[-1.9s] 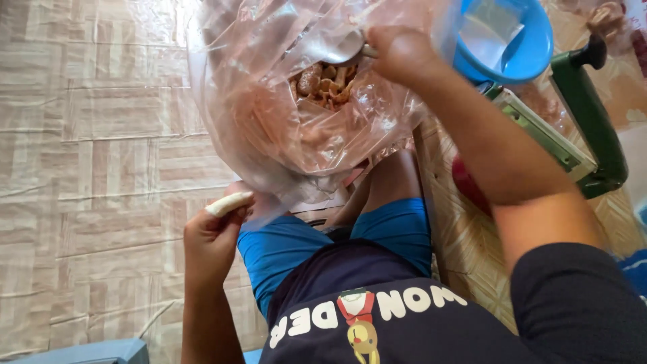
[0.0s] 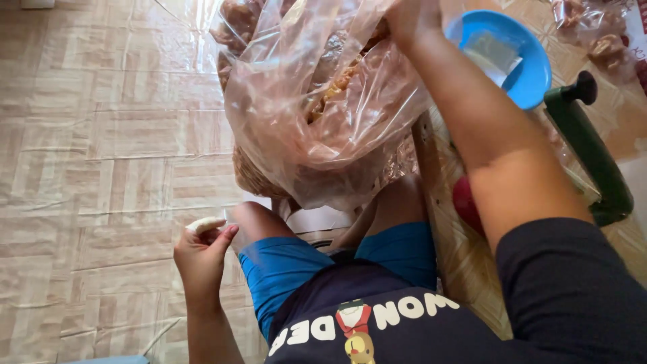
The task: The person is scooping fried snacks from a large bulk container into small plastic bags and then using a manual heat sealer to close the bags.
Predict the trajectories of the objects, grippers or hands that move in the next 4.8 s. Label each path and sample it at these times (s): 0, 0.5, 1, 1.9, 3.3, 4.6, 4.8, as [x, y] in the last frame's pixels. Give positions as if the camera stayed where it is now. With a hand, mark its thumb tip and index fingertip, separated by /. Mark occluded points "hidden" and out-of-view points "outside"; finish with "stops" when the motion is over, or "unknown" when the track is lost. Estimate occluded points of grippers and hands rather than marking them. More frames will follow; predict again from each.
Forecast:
metal scoop: [370, 40] [386, 69] [371, 86] [370, 87] [431, 121] [449, 136] [449, 132]
small clear plastic bag: [235, 220] [250, 230] [316, 159] hidden hidden hidden hidden
left hand: [235, 226]/[222, 221] [230, 215]/[225, 209] [315, 158]/[308, 139] [297, 86]/[309, 74] [371, 153]/[360, 155] [381, 145]/[378, 130] [385, 141]/[386, 123]
right hand: [374, 42]/[390, 27] [424, 61]/[412, 56] [393, 93]/[403, 84] [388, 111]/[389, 108] [452, 149]/[459, 146] [476, 158]/[482, 149] [477, 154]/[490, 150]

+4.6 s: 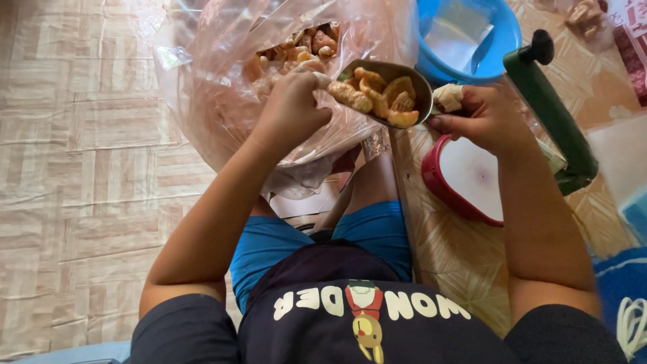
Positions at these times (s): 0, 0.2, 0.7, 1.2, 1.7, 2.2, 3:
metal scoop: [389, 95] [389, 92] [377, 89] [354, 84] [340, 61] [349, 70] [372, 68]
left hand: [332, 112]/[330, 96] [336, 107]/[337, 89] [337, 97]/[341, 78] [315, 90]/[317, 76] [306, 77]/[311, 49] [314, 81]/[322, 64] [329, 73]/[340, 46]
right hand: [425, 121]/[432, 112] [426, 116]/[440, 112] [416, 109]/[440, 104] [386, 107]/[407, 103] [379, 71]/[386, 58] [386, 79]/[393, 66] [411, 100]/[408, 87]

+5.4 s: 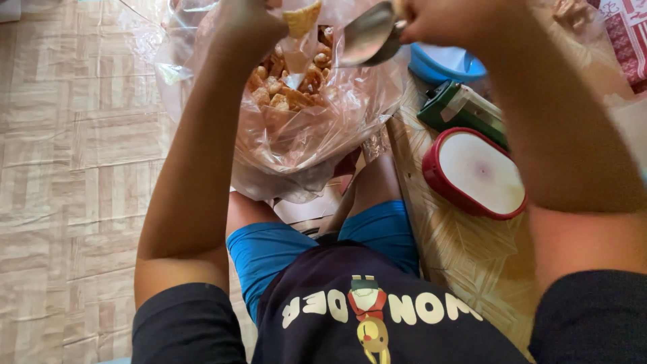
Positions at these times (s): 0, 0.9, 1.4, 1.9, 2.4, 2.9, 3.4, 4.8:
metal scoop: [372, 33] [318, 51] stops
small clear plastic bag: [299, 40] [311, 40] [309, 45] [306, 61] [352, 83] [377, 77] [367, 121] [293, 118]
left hand: [286, 49]/[288, 22] [309, 36]/[306, 22] [300, 14]/[300, 13] [320, 35]/outside [360, 102]/[345, 77] [343, 113]/[339, 76] [349, 144]/[343, 115] [266, 158]/[261, 130]
right hand: [401, 41]/[403, 37] [320, 36]/[329, 38] [324, 41]/[328, 18] [332, 35]/[336, 17] [375, 59]/[371, 41] [417, 34]/[436, 30] [437, 60]/[444, 39] [341, 71]/[327, 59]

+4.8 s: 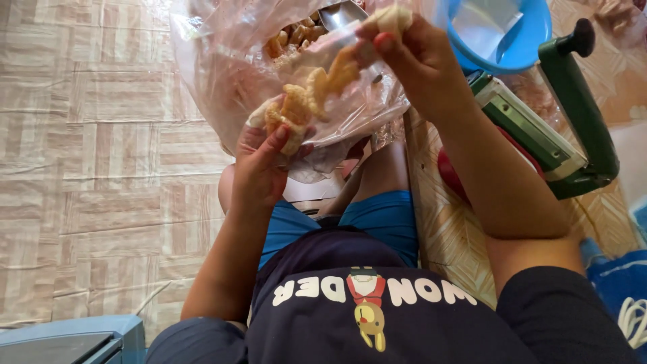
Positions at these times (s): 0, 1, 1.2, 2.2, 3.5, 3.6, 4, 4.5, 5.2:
small clear plastic bag: [318, 89] [230, 101] [251, 98] [440, 104] [578, 145] [587, 146] [568, 126] [558, 147] [546, 124]
fried snack piece: hidden [325, 46] [347, 39] hidden hidden hidden hidden hidden hidden
left hand: [284, 130]/[279, 100] [209, 138]/[218, 119] [230, 128]/[237, 109] [401, 136]/[407, 95] [574, 183]/[587, 100] [576, 181]/[596, 105] [572, 132]/[585, 97] [581, 126]/[611, 103] [540, 77]/[546, 56]
right hand: [383, 42]/[367, 27] [331, 57]/[341, 53] [365, 39]/[364, 26] [486, 101]/[489, 75] [522, 166]/[535, 165] [530, 168]/[540, 165] [589, 157]/[600, 137] [598, 139]/[626, 126] [607, 111]/[619, 107]

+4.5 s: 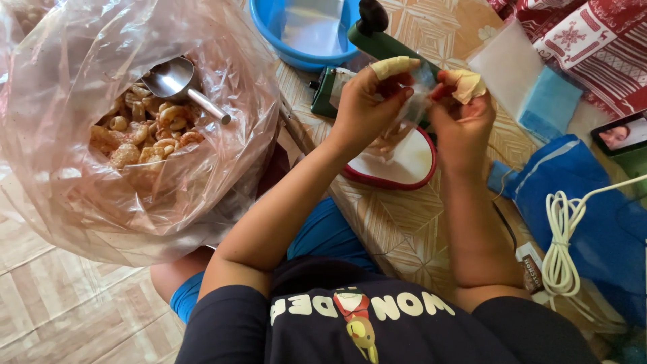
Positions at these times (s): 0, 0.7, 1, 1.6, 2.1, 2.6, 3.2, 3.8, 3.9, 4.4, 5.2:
small clear plastic bag: [399, 119] [375, 106] [345, 85] [382, 113] [382, 121] [380, 116] [378, 114] [379, 113] [377, 115] [372, 158] hidden
left hand: [407, 93]/[414, 66] [347, 68]/[338, 49] [292, 67]/[282, 53] [354, 65]/[357, 48] [356, 49]/[371, 54] [362, 44]/[366, 40] outside/[371, 7] outside/[375, 2] outside/[376, 7] outside [339, 104]/[349, 68]
right hand: [427, 98]/[438, 79] [418, 72]/[423, 66] [350, 30]/[348, 27] [416, 58]/[410, 50] [404, 72]/[394, 75] [397, 60]/[398, 66] [405, 89]/[417, 90] [384, 107]/[394, 83] [383, 108]/[392, 84] [372, 172]/[382, 141] [368, 180]/[377, 132]

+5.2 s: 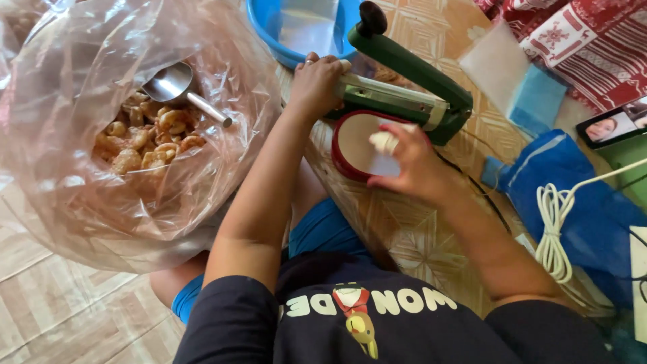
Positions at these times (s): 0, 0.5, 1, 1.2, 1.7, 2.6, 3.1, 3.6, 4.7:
metal scoop: [175, 87] [175, 87] [175, 87] [175, 87] [175, 87] [175, 87] [175, 87] [186, 68] [182, 101]
small clear plastic bag: hidden hidden hidden hidden [310, 12] outside [210, 67] [3, 198] outside
green heat sealer: [399, 91] [401, 93] [403, 104] [404, 104] [401, 111] stops
red and white oval container: [376, 147] [384, 149] [389, 161] [391, 163] [393, 165] [392, 167] [363, 182] stops
left hand: [337, 106]/[346, 71] [329, 91]/[341, 82] [336, 122]/[346, 100] [338, 126]/[347, 105] [344, 38]/[324, 51] outside unknown
right hand: [370, 182]/[377, 134] [377, 181]/[367, 167] [384, 195]/[378, 186] [387, 198]/[382, 188] [424, 188]/[442, 158] [404, 174]/[407, 146] [225, 109]/[238, 101] [245, 42]/[223, 49] [229, 105]/[218, 96]

